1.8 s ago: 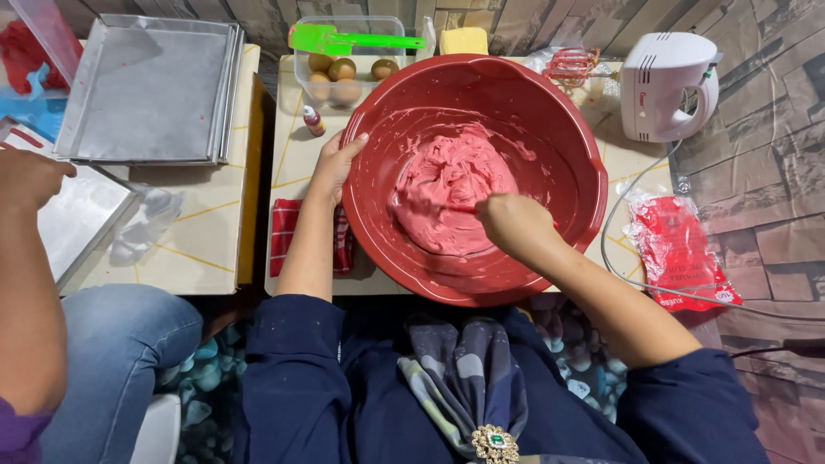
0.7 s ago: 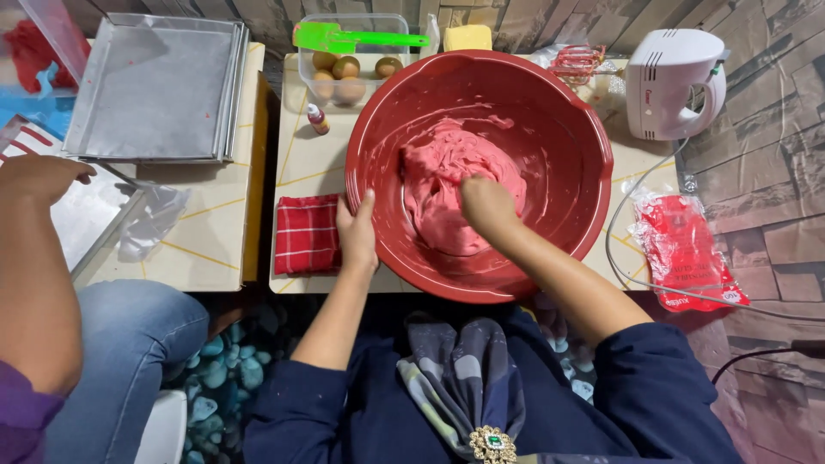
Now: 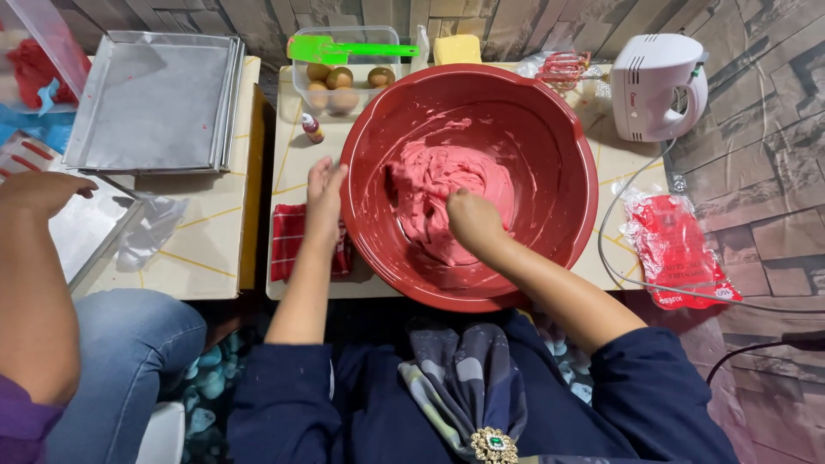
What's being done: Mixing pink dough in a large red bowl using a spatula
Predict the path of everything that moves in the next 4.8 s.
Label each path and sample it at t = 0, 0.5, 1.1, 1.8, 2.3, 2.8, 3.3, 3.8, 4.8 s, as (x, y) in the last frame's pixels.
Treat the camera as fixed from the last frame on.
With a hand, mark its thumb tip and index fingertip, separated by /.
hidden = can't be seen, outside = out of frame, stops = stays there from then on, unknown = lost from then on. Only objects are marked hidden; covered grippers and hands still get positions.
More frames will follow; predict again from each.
red spatula: (438, 191) (456, 174) (449, 199) (444, 198) (451, 175) (438, 216) (449, 172) (446, 172) (454, 223)
left hand: (347, 165)/(329, 159) (369, 174)/(355, 155) (347, 180)/(337, 173) (382, 136)/(375, 125) (376, 171)/(363, 162) (373, 222)/(355, 219) (366, 155)/(358, 150) stops
right hand: (460, 214)/(458, 211) (478, 193)/(476, 192) (475, 218)/(473, 220) (465, 216)/(462, 215) (477, 193)/(475, 193) (465, 229)/(462, 232) (467, 188)/(466, 188) (471, 191)/(472, 190) (472, 230)/(479, 231)

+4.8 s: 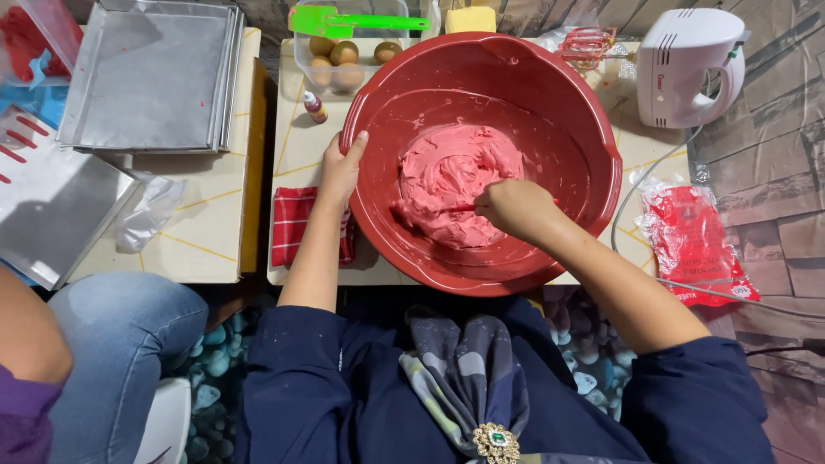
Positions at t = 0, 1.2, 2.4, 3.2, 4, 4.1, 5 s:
red spatula: (462, 208) (530, 188) (520, 182) (501, 157) (527, 177) (516, 148) (516, 238)
right hand: (480, 215)/(487, 217) (565, 204)/(572, 200) (539, 192)/(529, 183) (526, 173)/(523, 159) (574, 181)/(567, 177) (559, 164)/(542, 150) (529, 241)/(538, 243)

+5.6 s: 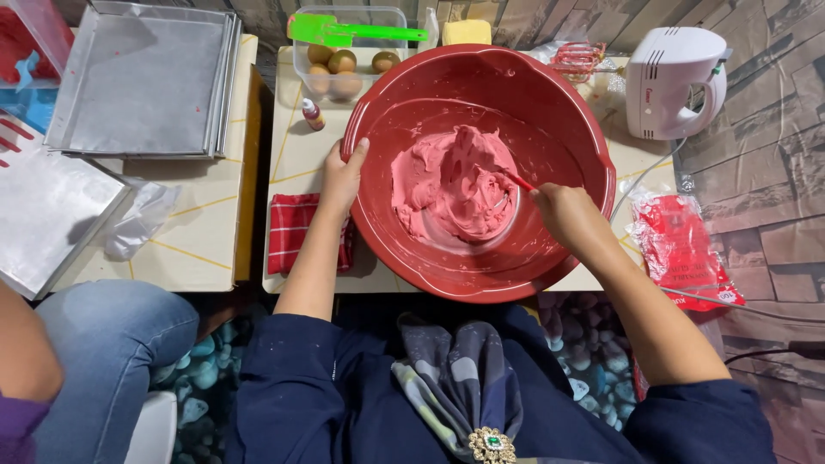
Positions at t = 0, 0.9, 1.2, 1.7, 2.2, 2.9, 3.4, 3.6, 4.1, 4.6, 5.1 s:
red spatula: (508, 175) (490, 185) (515, 221) (495, 225) (514, 180) (521, 202) (498, 197) (510, 150) (525, 200) (518, 216) (504, 150)
right hand: (535, 197)/(535, 203) (498, 203)/(498, 208) (556, 239)/(555, 245) (518, 238)/(518, 246) (528, 196)/(530, 206) (562, 234)/(568, 235) (529, 218)/(525, 222) (540, 186)/(539, 183) (575, 217)/(569, 222) (549, 237)/(538, 227) (531, 190)/(523, 172)

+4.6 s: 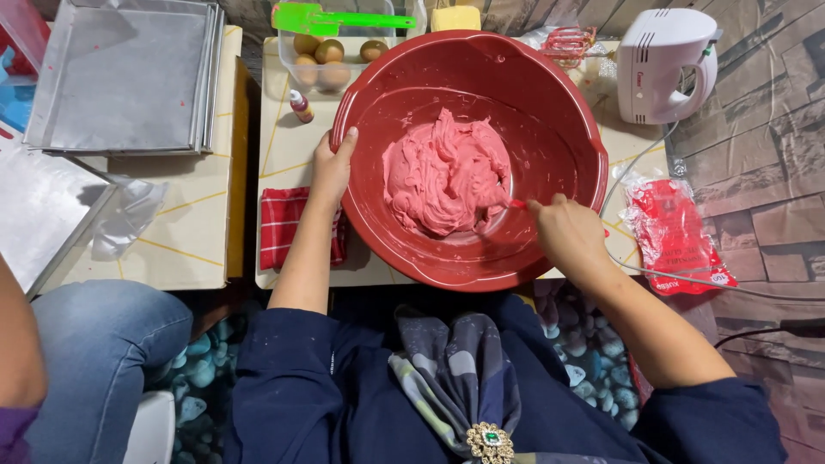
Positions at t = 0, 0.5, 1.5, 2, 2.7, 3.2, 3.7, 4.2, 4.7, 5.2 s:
red spatula: (513, 202) (497, 136) (524, 132) (505, 148) (454, 235) (505, 141) (496, 148) (509, 182) (504, 172) (500, 200)
right hand: (545, 223)/(533, 213) (525, 175)/(517, 157) (560, 175)/(551, 156) (534, 181)/(521, 164) (471, 237)/(459, 227) (537, 190)/(528, 166) (522, 176)/(513, 165) (548, 196)/(536, 192) (529, 190)/(520, 185) (538, 209)/(525, 205)

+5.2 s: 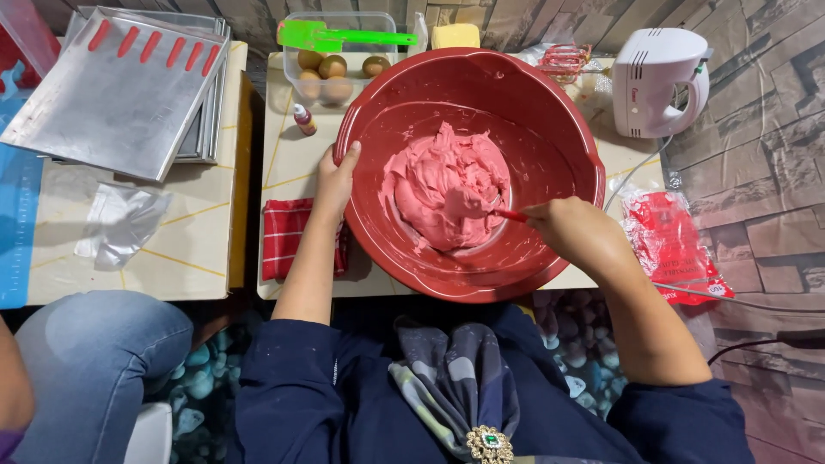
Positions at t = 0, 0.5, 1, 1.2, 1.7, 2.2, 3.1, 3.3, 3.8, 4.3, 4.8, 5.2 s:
red spatula: (500, 213) (498, 165) (498, 167) (505, 193) (538, 207) (497, 152) (494, 201) (521, 158) (487, 155) (497, 143) (503, 172) (521, 177)
left hand: (360, 140)/(358, 142) (359, 140)/(357, 142) (360, 141)/(358, 142) (359, 142)/(356, 142) (362, 139)/(358, 138) (362, 142)/(358, 141) (361, 140)/(358, 140) (364, 159)/(327, 149) (375, 195)/(341, 174) (364, 162)/(331, 135) (411, 252)/(357, 239) (395, 240)/(355, 218)
right hand: (537, 221)/(524, 218) (531, 196)/(520, 181) (522, 186)/(513, 178) (538, 207)/(528, 205) (558, 228)/(563, 226) (524, 173)/(516, 154) (526, 214)/(520, 211) (560, 182)/(554, 178) (498, 160)/(503, 169) (527, 154)/(522, 147) (537, 192)/(527, 179) (562, 204)/(553, 189)

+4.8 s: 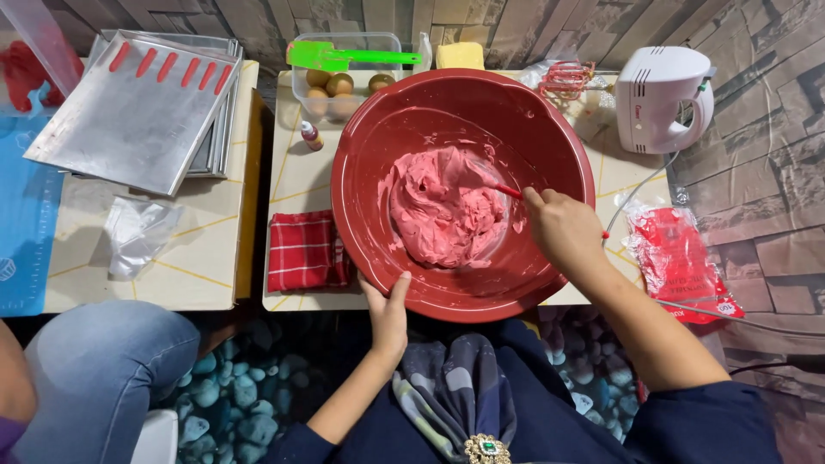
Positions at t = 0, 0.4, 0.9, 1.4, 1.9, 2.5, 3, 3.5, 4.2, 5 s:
red spatula: (505, 189) (524, 194) (502, 195) (506, 189) (490, 236) (503, 169) (512, 166) (529, 190) (527, 162) (532, 165)
left hand: (413, 268)/(360, 254) (398, 256)/(359, 233) (364, 184)/(345, 157) (379, 234)/(339, 223) (410, 264)/(362, 246) (382, 246)/(340, 229) (376, 228)/(349, 200) (382, 232)/(346, 219) (371, 227)/(352, 208) (368, 221)/(349, 203)
right hand: (539, 209)/(529, 196) (565, 222)/(556, 207) (513, 205)/(508, 198) (533, 218)/(524, 201) (514, 248)/(512, 245) (524, 183)/(526, 179) (541, 189)/(539, 175) (569, 218)/(564, 212) (555, 175)/(554, 175) (566, 201)/(561, 180)

